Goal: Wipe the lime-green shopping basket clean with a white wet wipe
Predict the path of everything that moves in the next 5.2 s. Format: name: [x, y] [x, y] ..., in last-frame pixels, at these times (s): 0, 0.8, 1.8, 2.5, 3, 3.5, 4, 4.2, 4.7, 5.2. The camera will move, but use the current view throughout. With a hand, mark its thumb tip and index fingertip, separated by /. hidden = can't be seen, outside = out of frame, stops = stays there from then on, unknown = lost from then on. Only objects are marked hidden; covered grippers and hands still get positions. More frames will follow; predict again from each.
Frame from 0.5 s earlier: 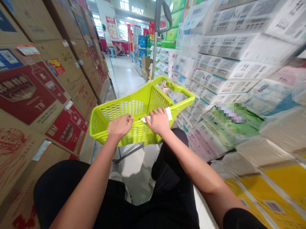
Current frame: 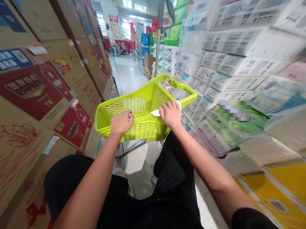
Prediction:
lime-green shopping basket cart: [144, 111] [140, 112] [142, 108] [135, 93] [123, 97] [122, 102] [125, 95] [126, 93] [131, 91] [131, 92]
white wet wipe: [166, 110] [166, 109] [153, 109] [140, 102] [128, 103] [129, 103] [129, 109] [131, 107] [127, 109] [132, 108]
left hand: [132, 115]/[132, 115] [130, 116]/[128, 121] [121, 118]/[117, 124] [129, 113]/[125, 112] [127, 109]/[129, 102] [120, 110]/[114, 112] [117, 109]/[120, 109] [107, 105]/[107, 103] [125, 115]/[123, 111] [122, 109]/[125, 110]
right hand: [159, 108]/[162, 109] [151, 113]/[156, 108] [150, 108]/[152, 108] [138, 102]/[137, 100] [126, 105]/[123, 108] [133, 102]/[131, 103] [124, 111]/[130, 111] [128, 105]/[133, 107] [122, 108]/[127, 112] [129, 103]/[131, 108]

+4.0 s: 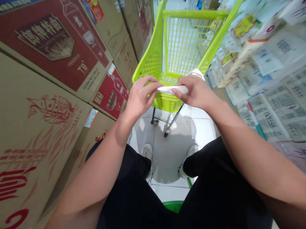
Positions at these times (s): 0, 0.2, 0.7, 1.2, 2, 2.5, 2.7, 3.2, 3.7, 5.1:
lime-green shopping basket cart: [178, 60] [181, 55] [191, 50] [191, 52] [188, 54] [187, 54] [187, 53] [182, 55] [185, 53] [178, 61]
white wet wipe: [178, 89] [181, 85] [176, 89] [182, 89] [176, 101] [184, 103] [184, 104] [180, 106] [173, 105] [211, 97]
left hand: [159, 88]/[163, 88] [144, 78]/[145, 74] [168, 98]/[165, 89] [166, 87]/[169, 89] [154, 76]/[152, 78] [154, 84]/[151, 82] [159, 86]/[159, 82] [149, 84]/[147, 83] [153, 84]/[151, 85] [182, 105]/[181, 91]
right hand: [169, 93]/[177, 93] [179, 83]/[183, 86] [169, 88]/[174, 96] [185, 81]/[182, 89] [164, 94]/[169, 94] [176, 99]/[186, 100] [166, 101]/[175, 101] [170, 104]/[177, 104] [161, 102]/[167, 103] [192, 101]/[200, 107]

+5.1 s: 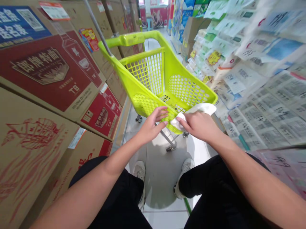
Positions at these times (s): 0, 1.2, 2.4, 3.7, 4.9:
lime-green shopping basket cart: [163, 86] [142, 93] [148, 92] stops
white wet wipe: [194, 114] [196, 104] [163, 106] [172, 107] [176, 108]
left hand: [169, 123]/[168, 110] [137, 101]/[136, 100] [139, 103]/[139, 90] [144, 110]/[143, 93] [144, 109]/[141, 92]
right hand: [178, 118]/[186, 123] [182, 99]/[188, 109] [145, 100]/[153, 103] [162, 104]/[164, 97] [171, 99]/[178, 104]

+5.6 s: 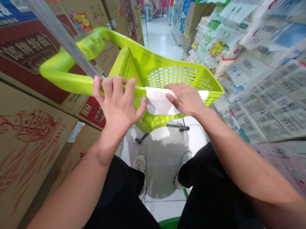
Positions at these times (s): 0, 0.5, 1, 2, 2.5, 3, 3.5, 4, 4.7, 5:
lime-green shopping basket cart: [149, 80] [149, 76] [146, 80] [146, 79] [144, 76] [146, 79] [146, 79] [142, 79] [143, 80] [149, 82]
white wet wipe: [168, 101] [166, 96] [180, 97] [168, 97] [159, 97] [172, 96] [180, 94] [183, 82] [220, 76] outside
left hand: [146, 99]/[140, 82] [150, 100]/[143, 87] [147, 96]/[139, 84] [143, 97]/[135, 79] [142, 100]/[137, 78] [146, 103]/[142, 81] [147, 101]/[140, 79] [147, 127]/[149, 114] [137, 117]/[127, 79] [131, 105]/[116, 65]
right hand: [166, 96]/[164, 91] [151, 102]/[151, 82] [172, 90]/[173, 90] [167, 93]/[166, 90] [152, 105]/[150, 84] [167, 94]/[166, 81] [182, 82]/[182, 77] [180, 81]/[177, 73] [224, 51]/[196, 67] unknown

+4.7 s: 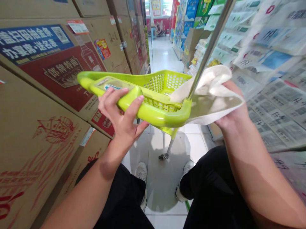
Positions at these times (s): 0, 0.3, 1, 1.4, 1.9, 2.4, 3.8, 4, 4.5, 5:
lime-green shopping basket cart: [155, 99] [158, 98] [160, 98] [162, 99] [171, 98] [179, 98] [175, 100] [179, 99] [191, 102] [197, 103]
white wet wipe: [213, 94] [261, 80] [225, 81] [228, 76] [227, 72] [199, 91] [208, 107] [228, 107] [217, 109] [190, 120]
left hand: [149, 125]/[144, 98] [143, 115]/[136, 87] [135, 106]/[129, 81] [117, 100]/[114, 75] [151, 111]/[140, 87] [162, 140]/[159, 98] [169, 108]/[158, 91] [175, 112]/[162, 96] [163, 113]/[155, 108] [167, 115]/[164, 115]
right hand: [214, 78]/[194, 86] [274, 60]/[209, 71] [201, 83]/[191, 92] [205, 81]/[205, 93] [238, 53]/[240, 81] [199, 77]/[193, 87] [208, 69]/[230, 103] [197, 72]/[207, 97] [186, 96]/[189, 104] [167, 105]/[167, 111]

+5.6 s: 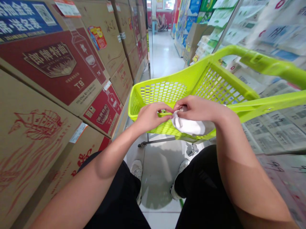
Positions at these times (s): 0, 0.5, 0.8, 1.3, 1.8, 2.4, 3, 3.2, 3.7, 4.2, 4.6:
lime-green shopping basket cart: [196, 95] [204, 95] [204, 95] [204, 95] [204, 95] [196, 96] [192, 96] [191, 96] [188, 96] [190, 94] [186, 93]
white wet wipe: [190, 124] [178, 107] [167, 117] [176, 113] [176, 100] [190, 118] [202, 116] [232, 112] [238, 106] [185, 117] [203, 107]
left hand: [172, 116]/[173, 114] [166, 103]/[162, 108] [159, 96]/[155, 100] [153, 105]/[152, 99] [143, 92]/[145, 87] [157, 114]/[151, 109] [151, 121]/[144, 118] [152, 121]/[144, 119] [152, 120]/[148, 118] [146, 122]/[147, 112] [145, 122]/[143, 121]
right hand: [178, 115]/[175, 116] [176, 98]/[174, 97] [176, 108]/[174, 106] [182, 93]/[184, 88] [202, 78]/[201, 71] [171, 101]/[181, 109] [186, 99]/[192, 109] [207, 95]/[212, 101] [217, 89]/[220, 94] [174, 105]/[180, 110] [187, 97]/[188, 99]

